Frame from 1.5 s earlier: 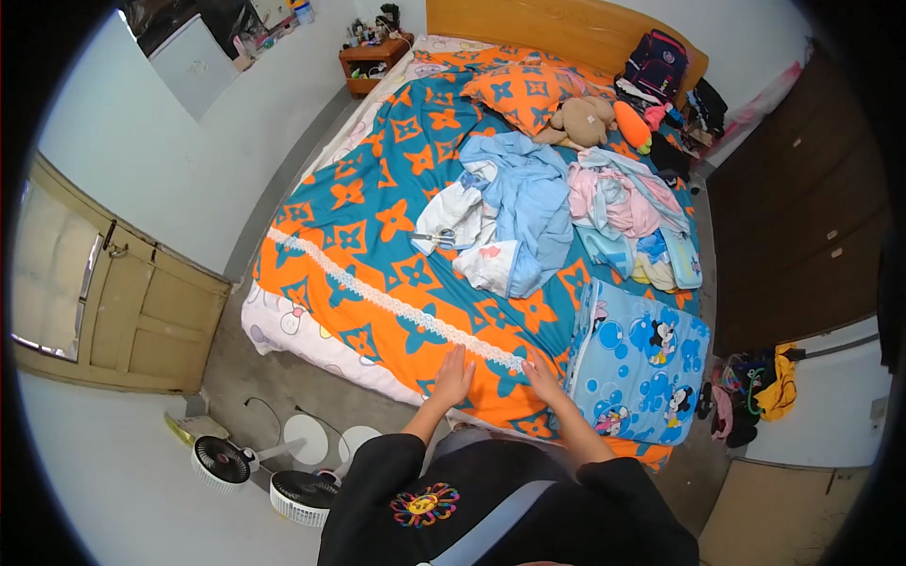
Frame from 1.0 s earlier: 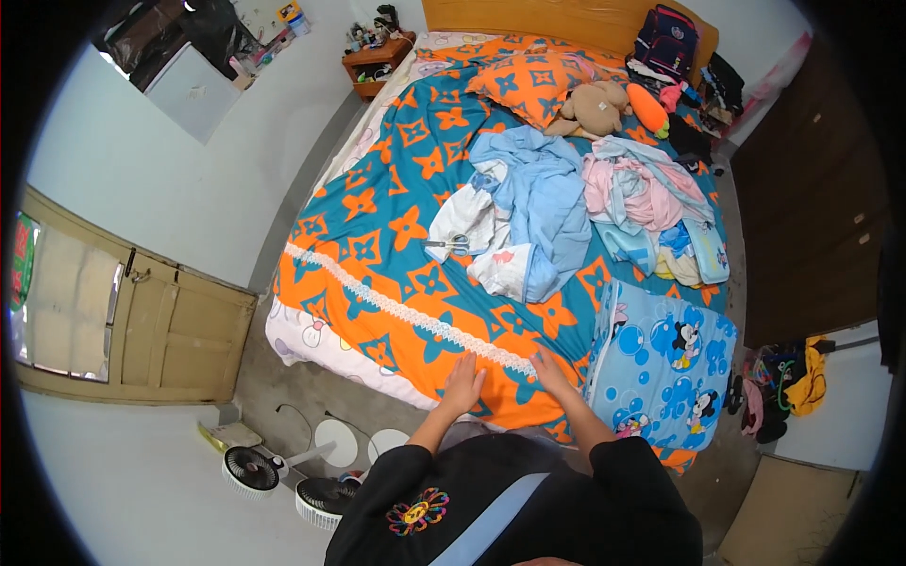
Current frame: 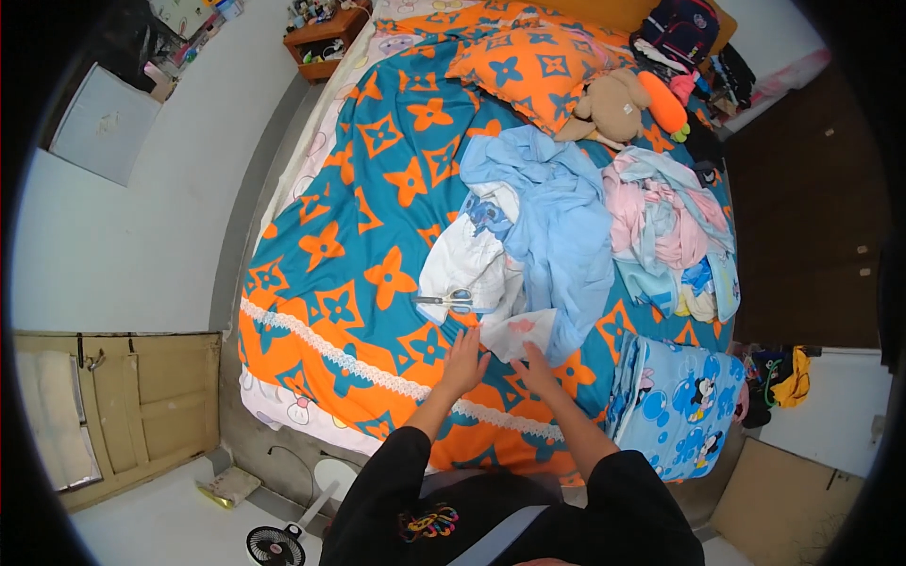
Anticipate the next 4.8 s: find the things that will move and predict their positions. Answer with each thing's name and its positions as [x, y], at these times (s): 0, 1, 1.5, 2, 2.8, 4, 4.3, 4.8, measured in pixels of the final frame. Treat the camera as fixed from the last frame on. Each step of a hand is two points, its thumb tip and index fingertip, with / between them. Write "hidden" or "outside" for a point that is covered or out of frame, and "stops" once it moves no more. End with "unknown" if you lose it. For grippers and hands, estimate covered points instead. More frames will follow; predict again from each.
scissors: [447, 300] [432, 325] [351, 373] [353, 381] stops
light blue and white cartoon duvet cover: [535, 241] [530, 246] [525, 248] [530, 257] [519, 304] [516, 342] stops
left hand: [488, 356]/[478, 329] [449, 354]/[452, 344] [372, 397]/[370, 389] [440, 384]/[435, 373] [473, 430]/[471, 415] [496, 460]/[487, 439] [522, 505]/[530, 492] [511, 471]/[491, 442]
right hand: [510, 362]/[522, 345] [520, 365]/[523, 329] [541, 347]/[537, 328] [528, 378]/[524, 374] [492, 444]/[507, 424] [496, 492]/[485, 483] [524, 450]/[541, 422] [523, 471]/[517, 455]

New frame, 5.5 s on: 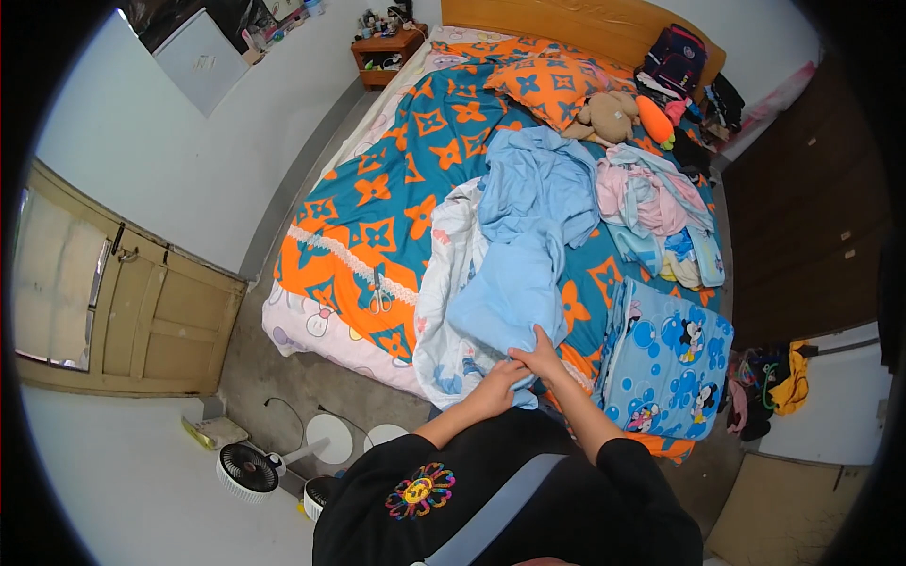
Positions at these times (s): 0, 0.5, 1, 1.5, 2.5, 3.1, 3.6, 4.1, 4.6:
light blue and white cartoon duvet cover: [512, 269] [513, 270] [514, 269] [505, 261] [392, 242] [411, 257] [435, 273] stops
left hand: [509, 390]/[531, 369] [500, 344]/[474, 347] [518, 366]/[521, 347] [521, 401]/[535, 384] [314, 319]/[310, 300] [303, 293]/[295, 287] [390, 349]/[380, 329] [430, 406]/[424, 385] [420, 378]/[418, 369]
right hand: [513, 348]/[533, 326] [512, 372]/[510, 352] [531, 327]/[541, 312] [524, 320]/[540, 302] [331, 253]/[334, 224] [392, 325]/[395, 307] [456, 385]/[459, 370] [446, 396]/[452, 389] [439, 381]/[439, 375]

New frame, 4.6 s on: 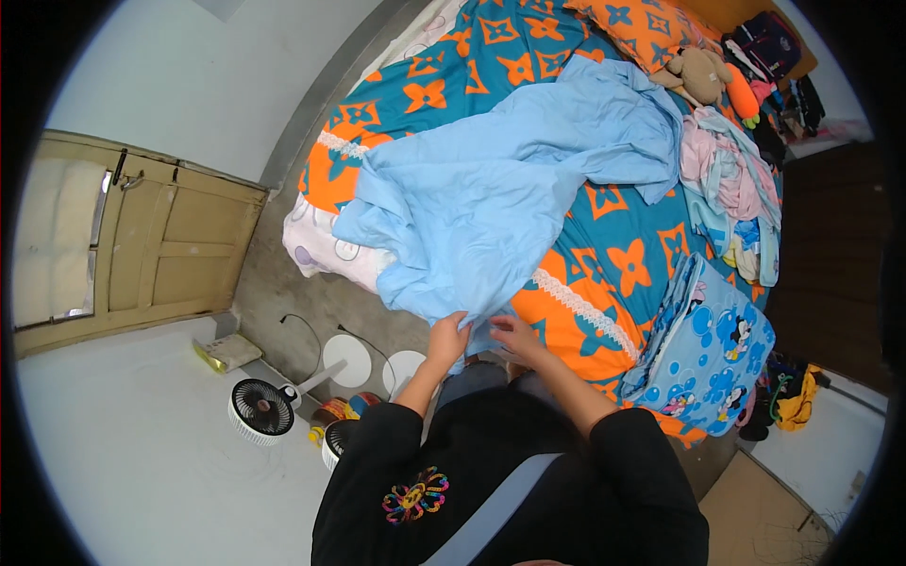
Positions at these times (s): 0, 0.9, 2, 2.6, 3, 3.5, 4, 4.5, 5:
light blue and white cartoon duvet cover: [498, 198] [496, 192] [516, 203] [521, 225] [520, 229] [521, 228] [531, 231] [573, 256] [576, 260]
left hand: [468, 326]/[466, 314] [449, 298]/[458, 301] [505, 319]/[492, 302] [472, 348]/[489, 311] [483, 365]/[474, 328] [528, 382]/[523, 375] [484, 363]/[485, 357] [525, 384]/[524, 377] [603, 406]/[593, 391]
right hand: [488, 331]/[487, 322] [501, 325]/[501, 331] [512, 360]/[498, 346] [527, 316]/[531, 291] [534, 341]/[533, 336] [542, 366]/[540, 352] [569, 326]/[569, 322] [604, 399]/[606, 395] [597, 397]/[600, 395]

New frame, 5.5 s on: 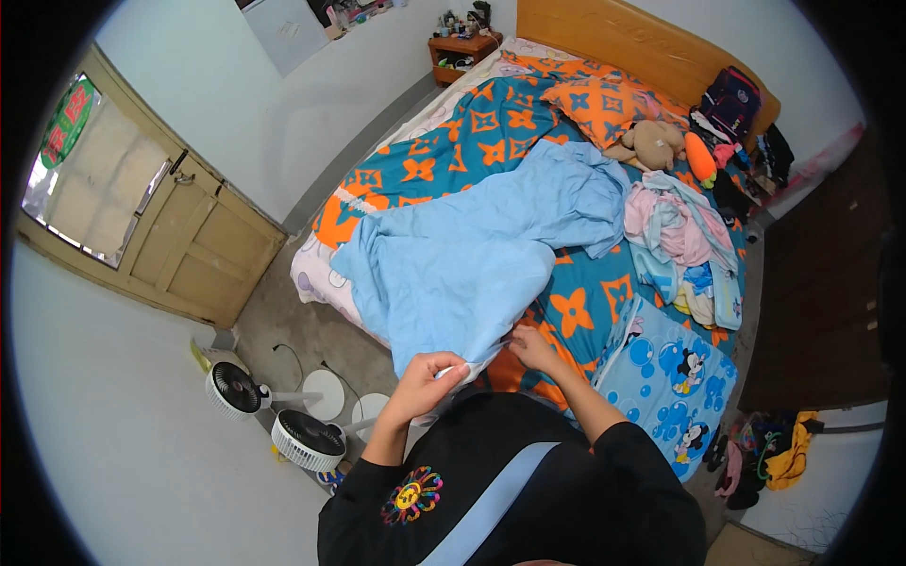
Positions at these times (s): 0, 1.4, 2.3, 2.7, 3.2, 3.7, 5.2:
light blue and white cartoon duvet cover: [474, 255] [493, 258] [504, 259] [517, 266] [509, 261] [504, 263] [521, 279]
left hand: [465, 368]/[466, 372] [523, 379]/[521, 379] [484, 353]/[483, 361] [505, 368]/[501, 370] [546, 373]/[544, 358] [527, 377]/[523, 381] [545, 388]/[535, 388]
right hand: [507, 346]/[506, 340] [532, 378]/[534, 378] [601, 324]/[597, 322] [646, 333]/[643, 336] [560, 358]/[555, 357] [573, 323]/[568, 318] [670, 338]/[671, 338]

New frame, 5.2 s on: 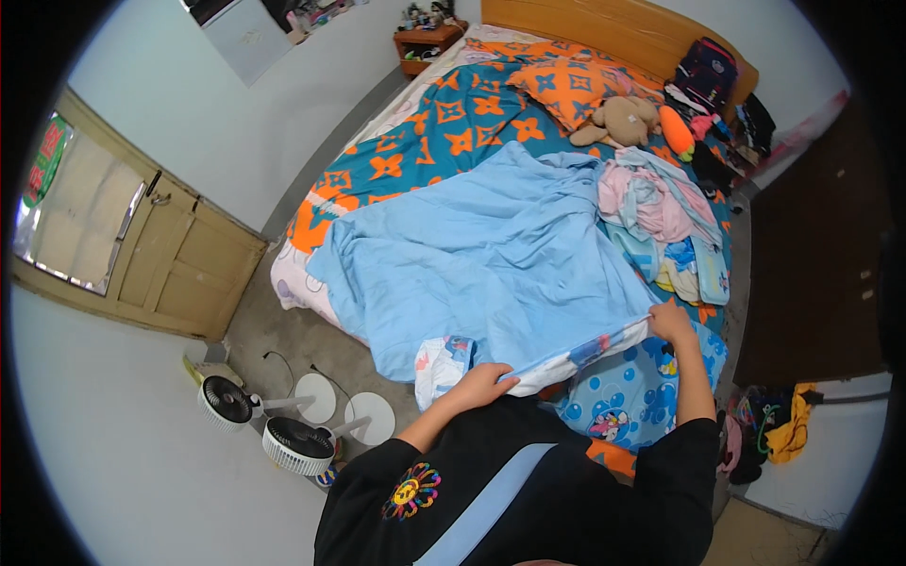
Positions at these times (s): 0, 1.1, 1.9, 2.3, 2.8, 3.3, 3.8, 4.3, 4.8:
light blue and white cartoon duvet cover: [488, 269] [473, 284] [434, 280] [424, 276] [466, 282] [473, 303] [470, 299] [460, 277] [444, 281]
left hand: [518, 380]/[508, 380] [461, 391]/[458, 389] [448, 381]/[448, 374] [451, 382]/[448, 345] [441, 400]/[450, 378] [447, 415]/[457, 410] [429, 422]/[440, 412] [374, 345]/[376, 349] [348, 349]/[347, 352]
right hand: [651, 319]/[653, 320] [597, 374]/[597, 365] [508, 375]/[506, 365] [456, 381]/[460, 371] [501, 407]/[505, 405] [496, 431]/[515, 397] [473, 435]/[471, 428] [454, 385]/[450, 375] [405, 411]/[419, 405]

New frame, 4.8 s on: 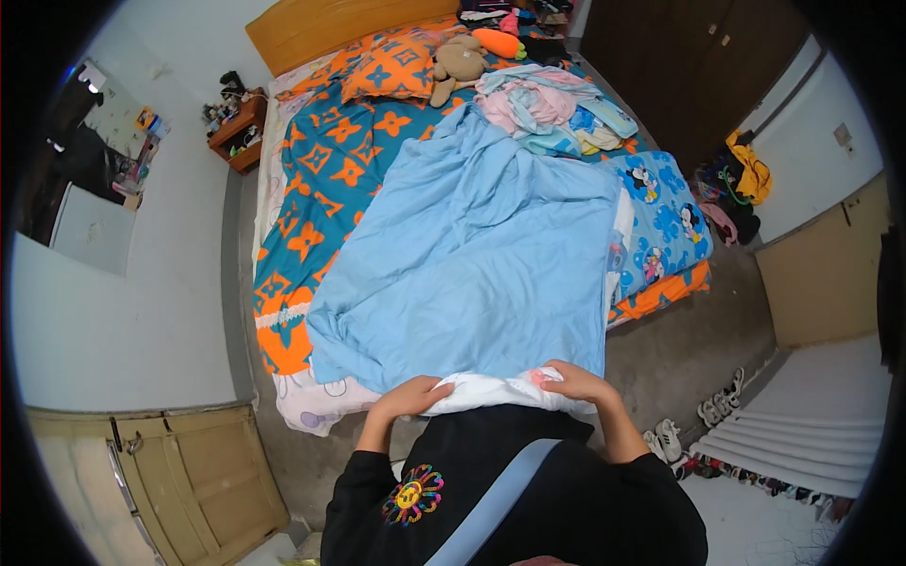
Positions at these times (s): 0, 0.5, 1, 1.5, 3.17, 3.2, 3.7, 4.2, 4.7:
light blue and white cartoon duvet cover: [474, 262] [474, 264] [446, 259] [391, 281] [382, 274] [379, 274] [318, 291] [355, 300] [341, 314]
left hand: [455, 387]/[449, 394] [499, 414]/[493, 385] [406, 379]/[406, 372] [304, 378]/[309, 378] [288, 352]/[292, 352] [281, 349]/[285, 349] [211, 351]/[211, 345] [241, 363]/[236, 360] [262, 394]/[256, 386]
right hand: [541, 386]/[539, 376] [492, 392]/[485, 389] [488, 353]/[481, 359] [378, 399]/[390, 408] [347, 376]/[353, 377] [345, 378]/[353, 379] [295, 403]/[306, 405] [353, 427]/[369, 433] [313, 435]/[330, 416]

